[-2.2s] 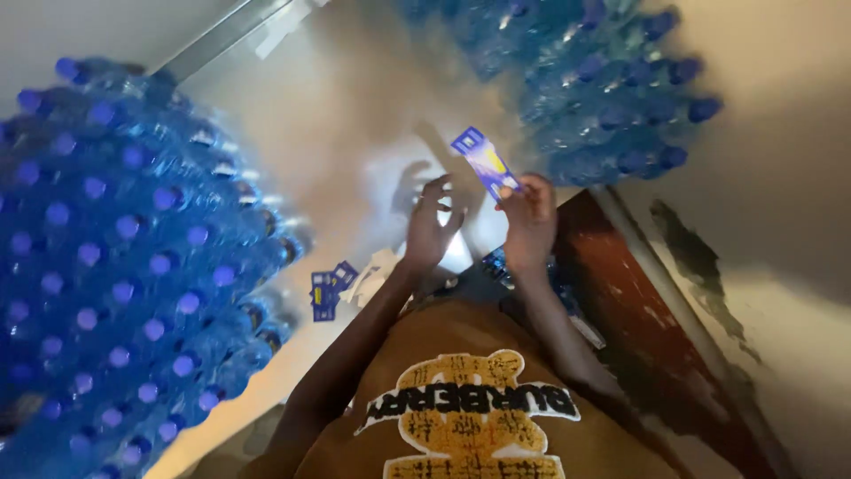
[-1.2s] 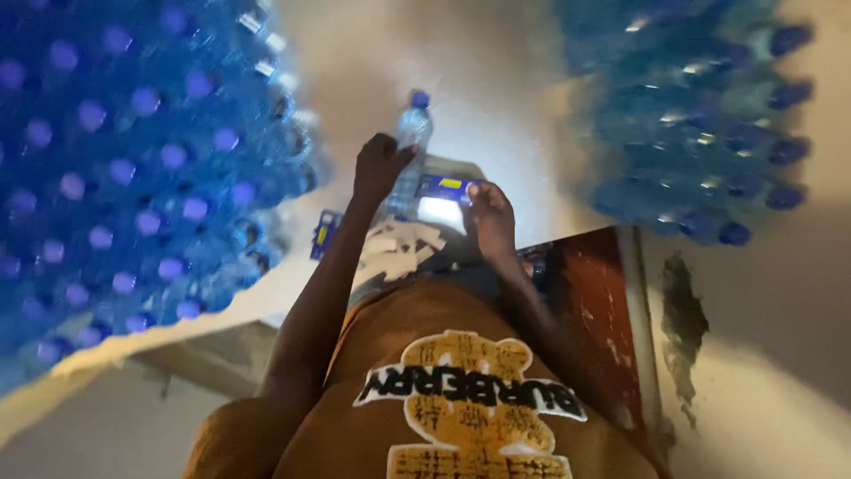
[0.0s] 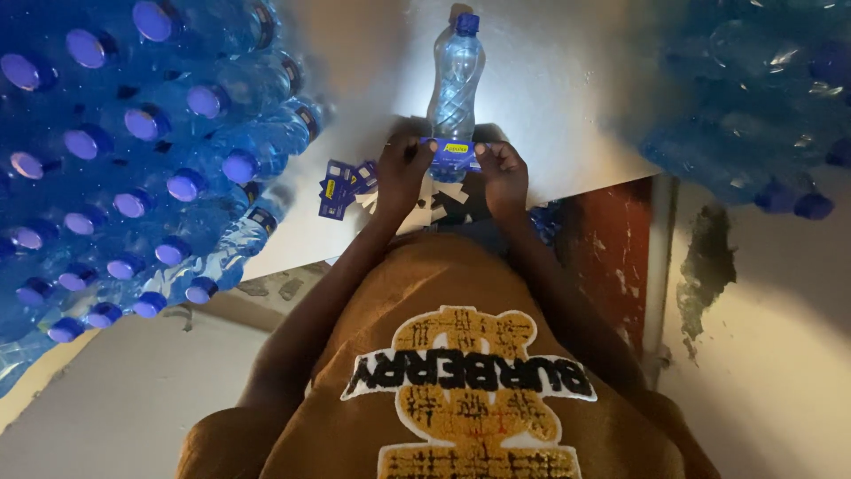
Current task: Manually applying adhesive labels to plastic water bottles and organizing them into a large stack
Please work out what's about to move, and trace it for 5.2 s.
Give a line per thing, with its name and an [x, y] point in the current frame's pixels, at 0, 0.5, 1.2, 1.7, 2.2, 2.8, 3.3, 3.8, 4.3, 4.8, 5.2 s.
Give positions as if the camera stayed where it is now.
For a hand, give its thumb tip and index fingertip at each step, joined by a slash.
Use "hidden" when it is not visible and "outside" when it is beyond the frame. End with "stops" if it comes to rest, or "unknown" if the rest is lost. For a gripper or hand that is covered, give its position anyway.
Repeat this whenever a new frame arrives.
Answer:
clear blue-capped water bottle: [456, 96] [442, 94] [426, 96] [424, 119] [270, 216] [238, 225] stops
blue and yellow label: [455, 153] [439, 149] [422, 141] [407, 181] hidden hidden hidden hidden hidden hidden hidden
blue and yellow label: hidden hidden hidden hidden hidden [333, 187] [349, 185] [370, 180] [362, 170] [365, 177] [391, 192]
left hand: [439, 137]/[428, 151] [416, 129]/[417, 127] [397, 130]/[397, 131] [377, 150]/[391, 139] [248, 227]/[283, 218] [318, 203]/[309, 192] [342, 184]/[352, 173] [353, 169]/[352, 151] [333, 175]/[333, 172] [345, 171]/[340, 163] [381, 179]/[374, 181]
right hand: [474, 141]/[477, 157] [455, 138]/[456, 137] [405, 76]/[414, 56] [428, 113]/[400, 85] [262, 227]/[257, 192] [340, 188]/[339, 163] [356, 193]/[349, 195] [387, 175]/[385, 173] [386, 146]/[381, 143] [375, 166]/[375, 162] [402, 177]/[397, 175]

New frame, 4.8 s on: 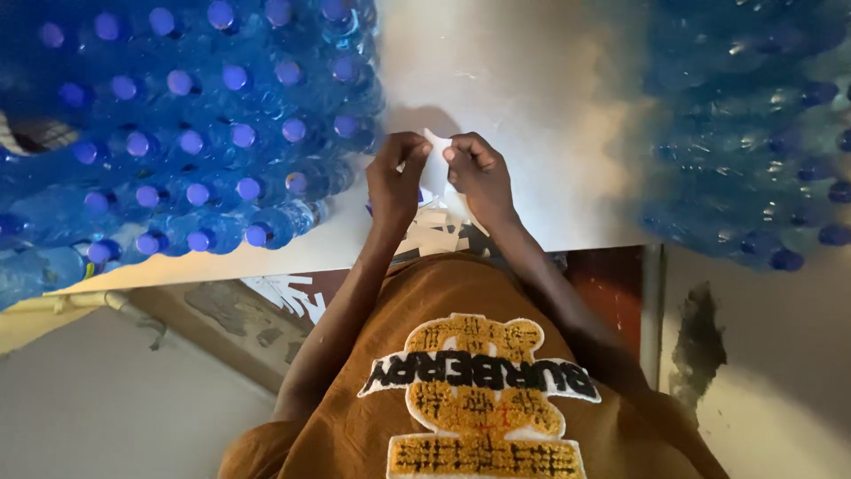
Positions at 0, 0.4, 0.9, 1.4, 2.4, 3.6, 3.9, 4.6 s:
clear blue-capped water bottle: hidden hidden hidden hidden hidden [615, 204] [495, 156] [495, 155]
blue and yellow label: [436, 157] [458, 168] [508, 167] [561, 170] [504, 76] [614, 293] [560, 209] [486, 191]
left hand: [424, 146]/[421, 140] [458, 149]/[448, 154] [508, 160]/[505, 157] [495, 170]/[489, 179] [482, 120]/[496, 112] [640, 212]/[640, 170] [523, 147]/[500, 119] [484, 168]/[476, 176]
right hand: [447, 150]/[445, 149] [469, 158]/[463, 158] [509, 174]/[509, 172] [585, 177]/[594, 175] [504, 205]/[506, 193] [638, 290]/[659, 281] [562, 197]/[576, 171] [496, 203]/[497, 202]

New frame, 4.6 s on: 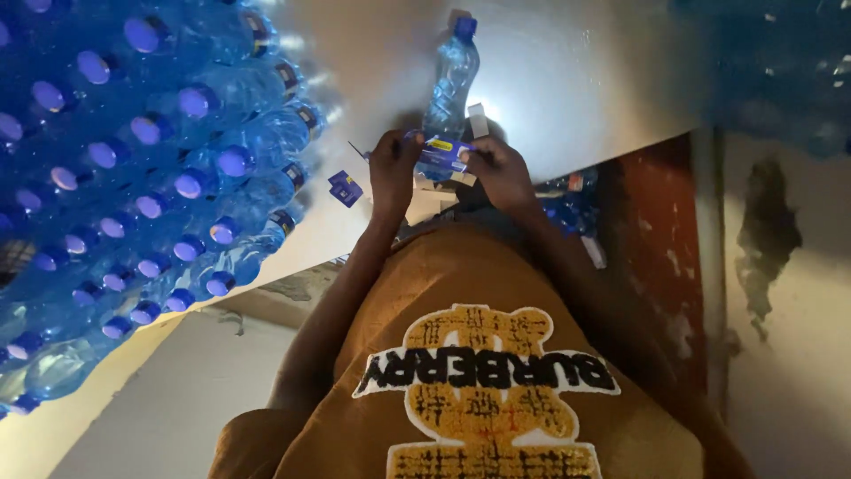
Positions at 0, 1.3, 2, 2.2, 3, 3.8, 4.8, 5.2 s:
clear blue-capped water bottle: [449, 96] [449, 96] [429, 99] [428, 103] [399, 125] [300, 177] stops
blue and yellow label: [441, 150] [433, 145] [425, 145] [420, 150] [394, 190] hidden hidden hidden
white backing paper scraps: [431, 198] [431, 198] [431, 198] [431, 198] [431, 198] [431, 198] [416, 213] [418, 241]
left hand: [423, 134]/[419, 144] [419, 129]/[416, 124] [425, 148]/[424, 121] [420, 149]/[418, 125] [357, 172]/[365, 152] [370, 203]/[340, 178] [412, 229]/[395, 198] [420, 234]/[423, 211]
right hand: [463, 154]/[465, 150] [447, 140]/[457, 149] [453, 110]/[441, 107] [430, 179]/[427, 141] [395, 122]/[389, 104] [322, 172]/[298, 166] [444, 178]/[461, 139] [411, 266]/[416, 250]

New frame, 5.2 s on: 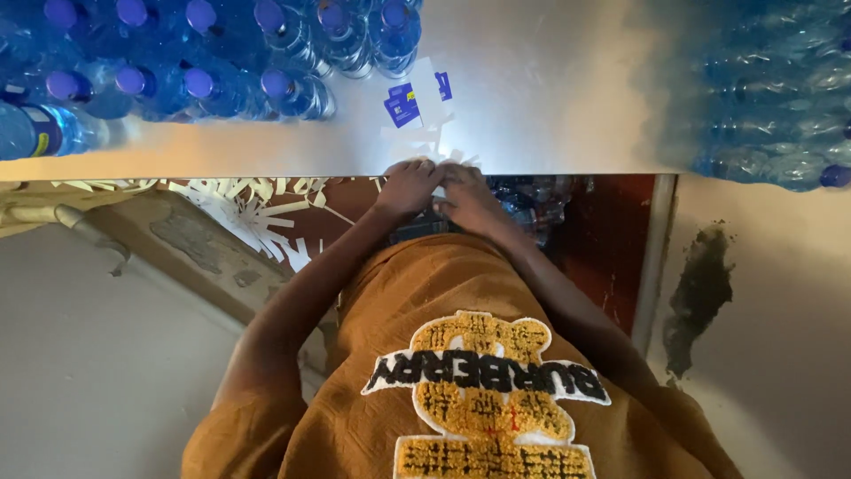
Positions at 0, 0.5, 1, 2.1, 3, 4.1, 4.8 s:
blue and yellow label: [427, 93] [427, 93] [429, 86] [458, 121] [448, 150] [439, 24] [733, 132]
white backing paper scraps: [437, 189] [414, 197] hidden hidden hidden hidden hidden
left hand: [433, 191]/[448, 166] [411, 183]/[406, 143] [400, 223]/[396, 215] [456, 124]/[450, 118] [432, 142]/[428, 153] [451, 72]/[434, 57] [691, 119]/[718, 39]
right hand: [430, 204]/[437, 194] [424, 186]/[431, 158] [419, 111]/[449, 103] [464, 129]/[461, 134] [473, 155]/[473, 161] [489, 172]/[487, 170] [753, 159]/[756, 164]

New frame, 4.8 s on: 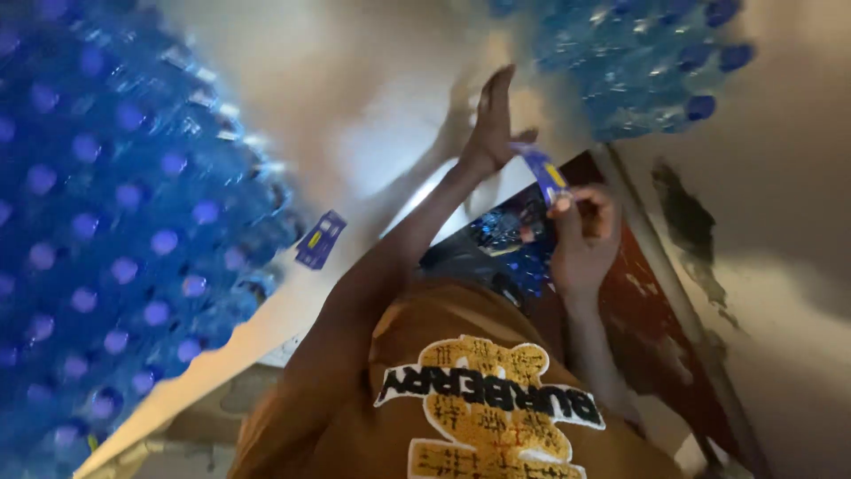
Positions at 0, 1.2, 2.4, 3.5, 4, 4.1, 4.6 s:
clear blue-capped water bottle: hidden [355, 134] [338, 140] [339, 117] [261, 65] hidden hidden
blue and yellow label: [544, 173] [387, 181] [359, 175] [355, 176] hidden hidden hidden
left hand: [539, 132]/[512, 66] [371, 193]/[361, 194] [338, 176]/[346, 180] [333, 158]/[328, 154] [356, 218]/[348, 216] [348, 226]/[345, 224] [331, 270]/[331, 270]
right hand: [564, 198]/[573, 197] [394, 163]/[399, 161] [364, 148]/[360, 145] [346, 94]/[320, 109] [250, 53]/[279, 43] unknown

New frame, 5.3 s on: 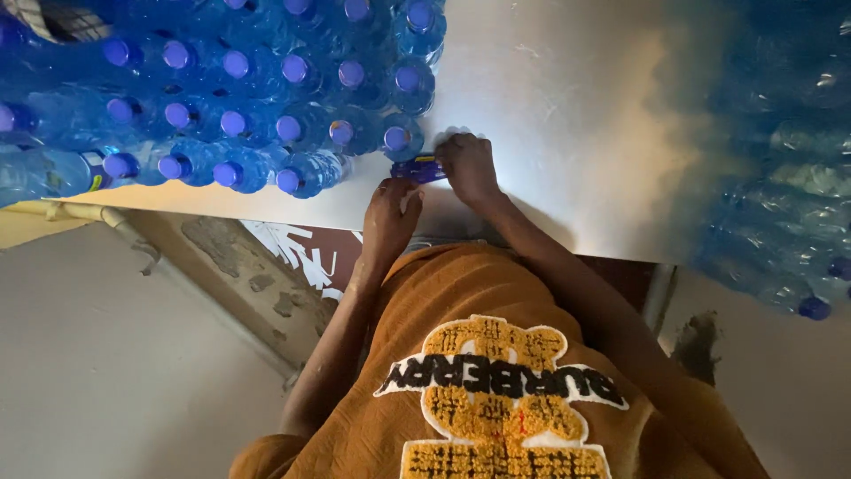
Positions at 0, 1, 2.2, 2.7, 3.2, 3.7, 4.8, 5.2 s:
clear blue-capped water bottle: hidden hidden hidden hidden hidden [751, 117] [558, 97] [558, 97]
blue and yellow label: [420, 168] [523, 179] [527, 113] [599, 191] outside [747, 206] [555, 128] [562, 122]
left hand: [418, 194]/[415, 186] [517, 169]/[511, 151] [503, 111]/[500, 102] [592, 182]/[587, 166] [574, 202]/[573, 170] [735, 135]/[757, 90] [524, 128]/[511, 129] [524, 126]/[514, 130]
right hand: [438, 159]/[439, 156] [529, 169]/[525, 173] [507, 215]/[509, 203] [598, 180]/[593, 170] outside [736, 248]/[756, 247] [557, 146]/[565, 148] [564, 131]/[569, 144]

